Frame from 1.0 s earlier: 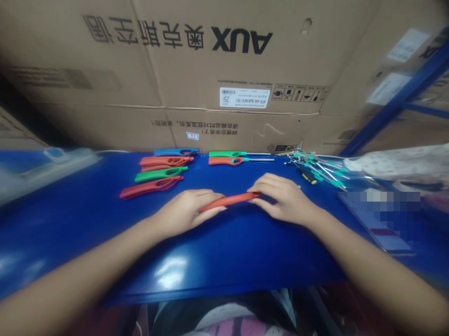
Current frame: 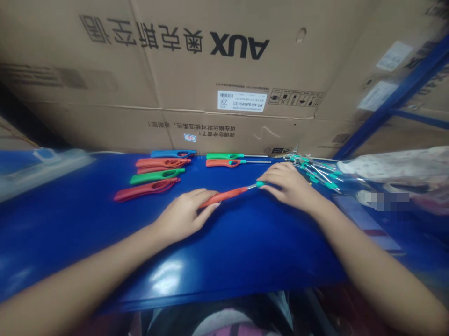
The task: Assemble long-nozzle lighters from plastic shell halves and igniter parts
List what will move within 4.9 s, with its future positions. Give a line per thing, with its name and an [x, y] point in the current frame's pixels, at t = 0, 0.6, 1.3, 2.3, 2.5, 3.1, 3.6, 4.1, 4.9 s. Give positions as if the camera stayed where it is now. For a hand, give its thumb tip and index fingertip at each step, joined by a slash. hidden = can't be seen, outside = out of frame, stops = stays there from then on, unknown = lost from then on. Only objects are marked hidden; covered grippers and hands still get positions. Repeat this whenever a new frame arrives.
orange long-nozzle lighter: [229, 195] [227, 207] [233, 207] [237, 209] [238, 209] [241, 214] [234, 220] [237, 217] [236, 215]
black and yellow screwdriver: [303, 178] [303, 178] [303, 178] [305, 161] [313, 150] [238, 167] [182, 177] [192, 165] [210, 170]
left hand: [218, 205]/[222, 198] [226, 208]/[215, 228] [220, 214]/[226, 202] [216, 217]/[224, 207] [217, 218]/[224, 207] [222, 226]/[230, 213] [223, 231]/[232, 220] [224, 231]/[231, 220] [222, 230]/[226, 210]
right hand: [261, 188]/[257, 185] [252, 204]/[246, 205] [251, 207]/[255, 205] [299, 163]/[297, 159] [307, 150]/[308, 149] [232, 170]/[239, 160] [191, 183]/[196, 172] [198, 170]/[205, 160] [213, 174]/[221, 163]

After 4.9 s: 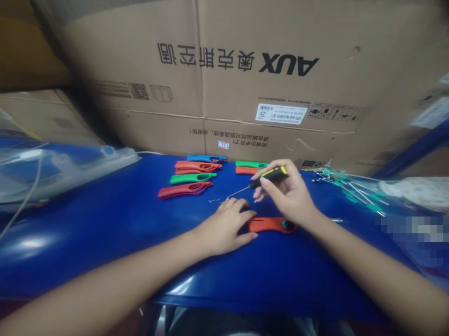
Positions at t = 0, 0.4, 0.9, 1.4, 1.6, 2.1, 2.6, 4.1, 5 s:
black and yellow screwdriver: [269, 177] [299, 180] [300, 183] [318, 177] [318, 178] [313, 187] [312, 188] [319, 198] [318, 193]
small silver screw: [227, 198] [247, 193] [249, 200] [256, 200] [259, 202] [261, 215] [263, 219] [264, 224] [273, 221]
left hand: [257, 238]/[259, 218] [233, 209]/[235, 204] [219, 200]/[224, 202] [258, 211]/[257, 191] [265, 214]/[262, 203] [269, 222]/[265, 222] [270, 227]/[269, 228] [268, 242]/[266, 226] [268, 238]/[265, 220]
right hand: [262, 180]/[268, 171] [293, 176]/[303, 171] [291, 179]/[299, 176] [308, 173]/[320, 166] [313, 174]/[324, 166] [308, 178]/[312, 175] [306, 181]/[310, 175] [306, 207]/[321, 184] [300, 199]/[316, 172]

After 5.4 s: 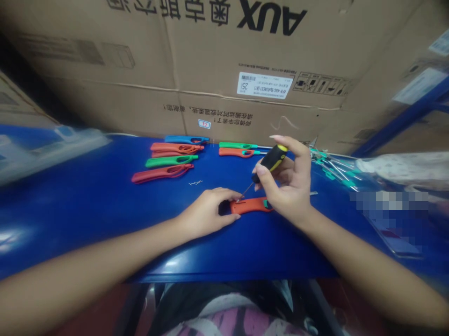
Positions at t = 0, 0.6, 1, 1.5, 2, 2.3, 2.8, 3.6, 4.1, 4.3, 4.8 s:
black and yellow screwdriver: [269, 162] [270, 174] [266, 177] [266, 180] [258, 179] [255, 178] [262, 175] [265, 178] [258, 171] [267, 180] [260, 176]
right hand: [257, 170]/[274, 139] [257, 186]/[276, 157] [254, 190]/[272, 162] [254, 193]/[274, 164] [251, 197]/[263, 162] [250, 198]/[256, 162] [251, 190]/[257, 156] [259, 186]/[252, 158] [265, 176]/[250, 151] [257, 186]/[253, 163] [265, 179]/[250, 158]

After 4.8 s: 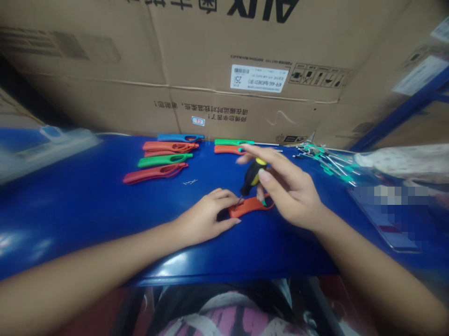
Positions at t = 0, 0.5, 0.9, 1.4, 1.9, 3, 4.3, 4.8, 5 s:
black and yellow screwdriver: [253, 175] [257, 183] [257, 184] [250, 181] [257, 183] [256, 180] [250, 181] [248, 179] [286, 151]
left hand: [240, 221]/[245, 204] [239, 220]/[245, 207] [239, 220]/[245, 208] [240, 221]/[245, 208] [241, 221]/[246, 208] [241, 221]/[245, 208] [241, 220]/[246, 207] [236, 218]/[242, 208] [232, 212]/[240, 198]
right hand: [258, 178]/[242, 156] [252, 187]/[243, 167] [253, 189]/[240, 164] [256, 181]/[241, 158] [251, 185]/[242, 166] [250, 187]/[243, 162] [259, 179]/[239, 163] [250, 188]/[240, 156] [275, 162]/[274, 138]

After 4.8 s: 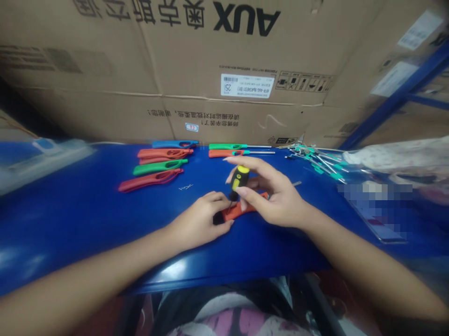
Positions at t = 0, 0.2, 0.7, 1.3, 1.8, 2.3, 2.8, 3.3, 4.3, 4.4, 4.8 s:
orange long-nozzle lighter: [243, 208] [244, 203] [242, 201] [230, 178] [228, 152] stops
black and yellow screwdriver: [239, 182] [274, 154] [297, 166] hidden hidden hidden hidden [303, 169] stops
blue plastic shell half: [174, 144] [174, 144] [174, 144] [174, 144] [174, 144] [174, 144] [174, 144] [184, 142] hidden hidden hidden
blue plastic shell half: [174, 146] [174, 146] [174, 146] [174, 146] [174, 146] [174, 146] [174, 146] [184, 143] hidden hidden hidden
left hand: [232, 220]/[237, 210] [228, 215]/[235, 200] [227, 207]/[229, 197] [217, 183]/[218, 175] [219, 146]/[220, 146] [219, 146]/[220, 143] [219, 145]/[220, 144] [193, 139]/[191, 140] unknown
right hand: [241, 190]/[230, 162] [263, 165]/[261, 143] [294, 171]/[286, 169] [298, 175]/[293, 166] [285, 175]/[280, 168] [285, 176]/[281, 169] [285, 176]/[280, 167] [275, 181]/[264, 176] [275, 183]/[261, 175] [271, 181]/[261, 172] [253, 199]/[249, 194]

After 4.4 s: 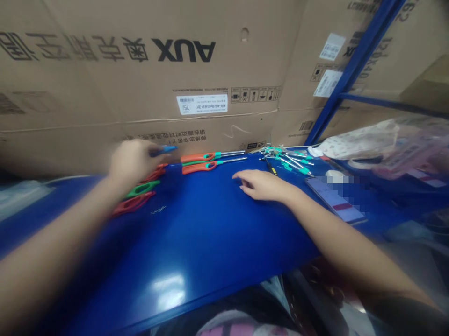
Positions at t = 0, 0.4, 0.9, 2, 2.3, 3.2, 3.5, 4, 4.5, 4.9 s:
blue plastic shell half: hidden hidden [214, 201] [206, 207] [207, 203] [211, 221] [207, 216] [210, 213] [214, 215] [214, 216]
right hand: [242, 188]/[232, 181] [223, 211]/[219, 206] [237, 209]/[239, 207] [229, 197]/[225, 196] [234, 185]/[231, 188] [230, 211]/[226, 205] [228, 208]/[226, 205] [227, 200]/[224, 198] [282, 154]/[278, 150] [298, 160]/[294, 155]

